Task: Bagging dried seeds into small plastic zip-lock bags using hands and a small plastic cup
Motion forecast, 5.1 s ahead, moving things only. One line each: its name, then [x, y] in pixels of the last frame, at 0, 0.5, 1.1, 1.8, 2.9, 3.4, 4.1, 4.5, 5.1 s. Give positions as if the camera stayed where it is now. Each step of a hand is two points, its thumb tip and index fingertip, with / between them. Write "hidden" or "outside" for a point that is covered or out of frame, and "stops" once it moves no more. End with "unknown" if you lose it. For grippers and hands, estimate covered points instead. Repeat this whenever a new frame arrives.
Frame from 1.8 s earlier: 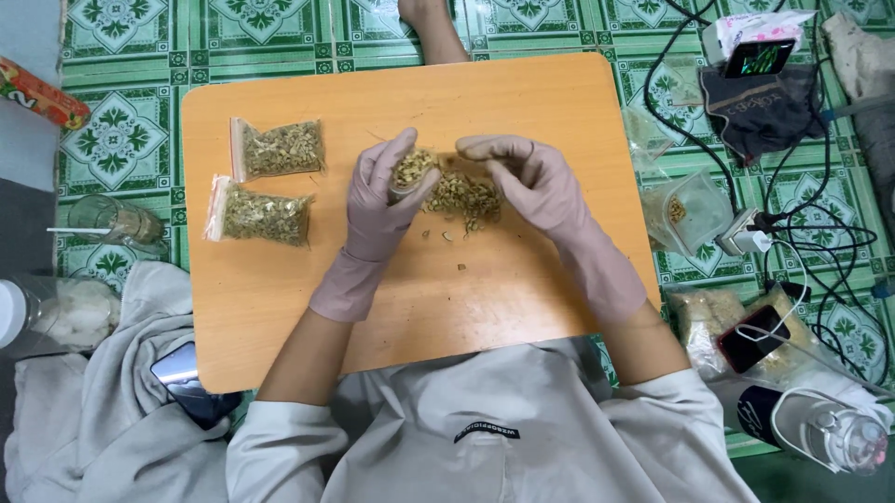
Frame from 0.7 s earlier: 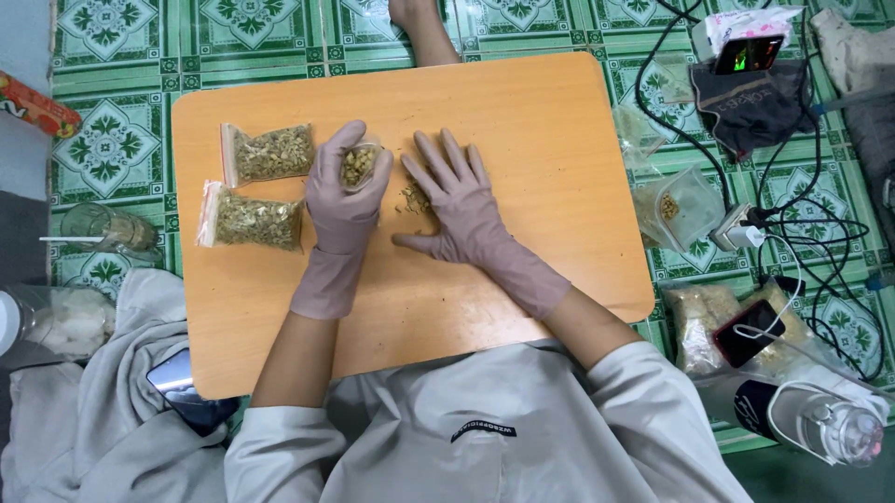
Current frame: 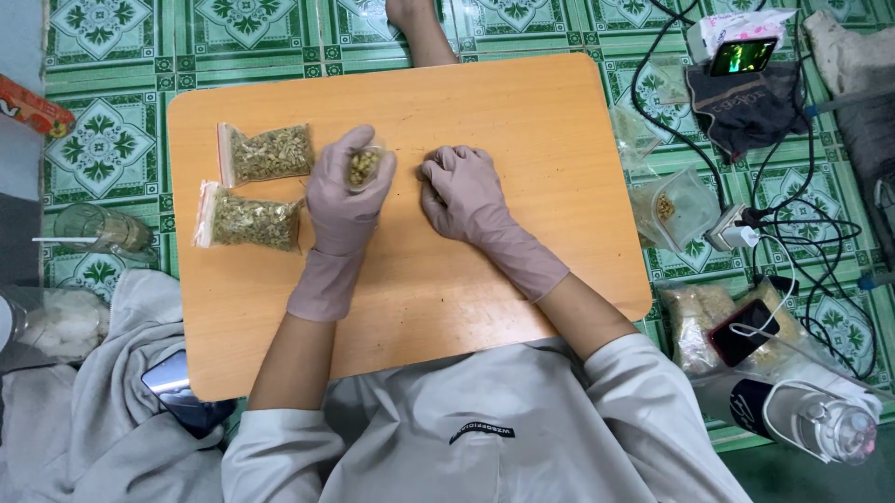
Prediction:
open zip-lock bag of seeds: [364, 166] [352, 170] [356, 168] [364, 173] [381, 176] [382, 170] [382, 169] [400, 174] [381, 173]
left hand: [391, 148]/[366, 127] [379, 148]/[357, 129] [382, 149]/[362, 132] [394, 156]/[370, 131] [413, 167]/[383, 136] [411, 169]/[386, 145] [419, 170]/[379, 144] [430, 179]/[396, 156] [428, 171]/[381, 151]
right hand: [424, 191]/[430, 179] [425, 187]/[431, 178] [405, 193]/[408, 158] [457, 270]/[471, 177] [421, 198]/[426, 166] stops

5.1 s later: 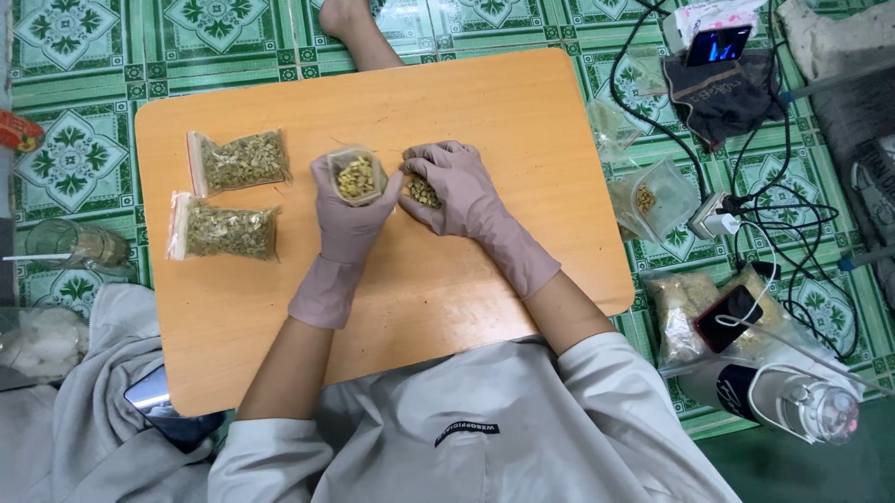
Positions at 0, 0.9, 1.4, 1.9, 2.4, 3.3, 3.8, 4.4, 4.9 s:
open zip-lock bag of seeds: [357, 177] [380, 173] [381, 174] [379, 173] [380, 175] [382, 175] [383, 175] [388, 181] [390, 182]
left hand: [405, 174]/[356, 155] [411, 185]/[376, 159] [411, 185]/[379, 157] [411, 183]/[380, 159] [411, 184]/[379, 158] [410, 186]/[380, 162] [413, 189]/[381, 163] [420, 191]/[388, 164] [422, 191]/[389, 164]
right hand: [404, 200]/[405, 170] [406, 202]/[406, 168] [405, 198]/[406, 171] [404, 195]/[404, 169] [404, 190]/[400, 169] [407, 210]/[403, 171] [421, 227]/[421, 153] [433, 220]/[418, 172] [440, 212]/[425, 180]

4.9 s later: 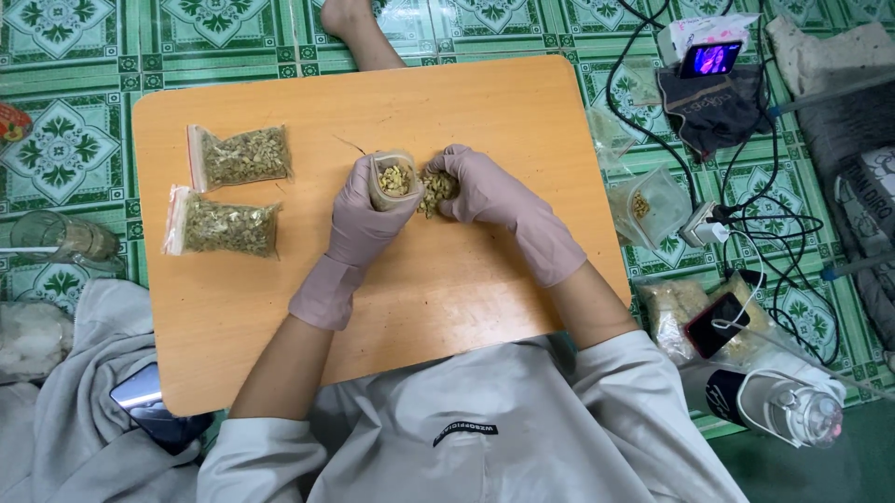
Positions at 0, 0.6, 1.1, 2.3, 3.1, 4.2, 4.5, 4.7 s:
pile of loose dried seeds: [438, 187] [458, 158] [416, 152] [389, 158] [396, 156] [429, 212] stops
left hand: [426, 189]/[394, 161] [431, 193]/[396, 150] [427, 198]/[401, 155] [422, 201]/[390, 140] stops
right hand: [442, 211]/[427, 178] [448, 184]/[440, 163] [433, 178]/[406, 164] [415, 180]/[399, 163] [422, 175]/[394, 152] [390, 166]/[390, 155] [411, 149]/[403, 136] [436, 152]/[431, 134]

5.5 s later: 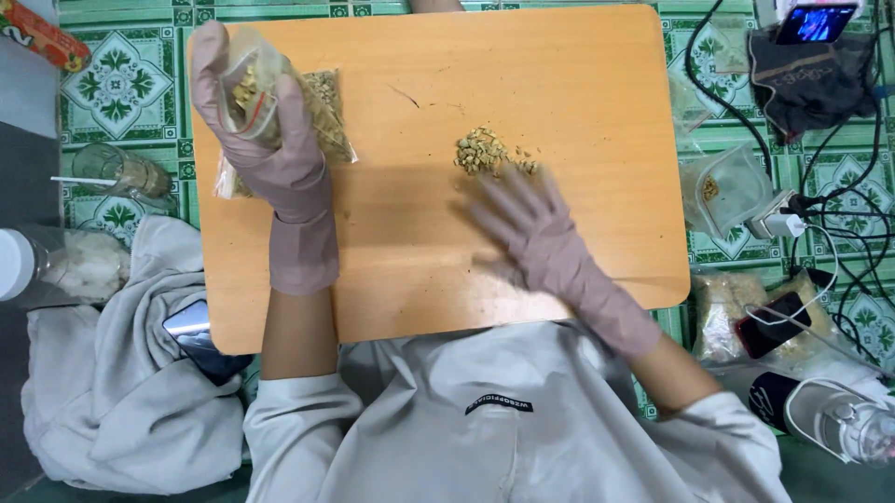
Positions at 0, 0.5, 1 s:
open zip-lock bag of seeds: [255, 92] [287, 101] [308, 106]
left hand: [286, 83]/[213, 46] [321, 93]/[258, 56] [339, 98]/[282, 62]
right hand: [473, 262]/[459, 200] [367, 280]/[352, 232] [344, 243]/[339, 193]

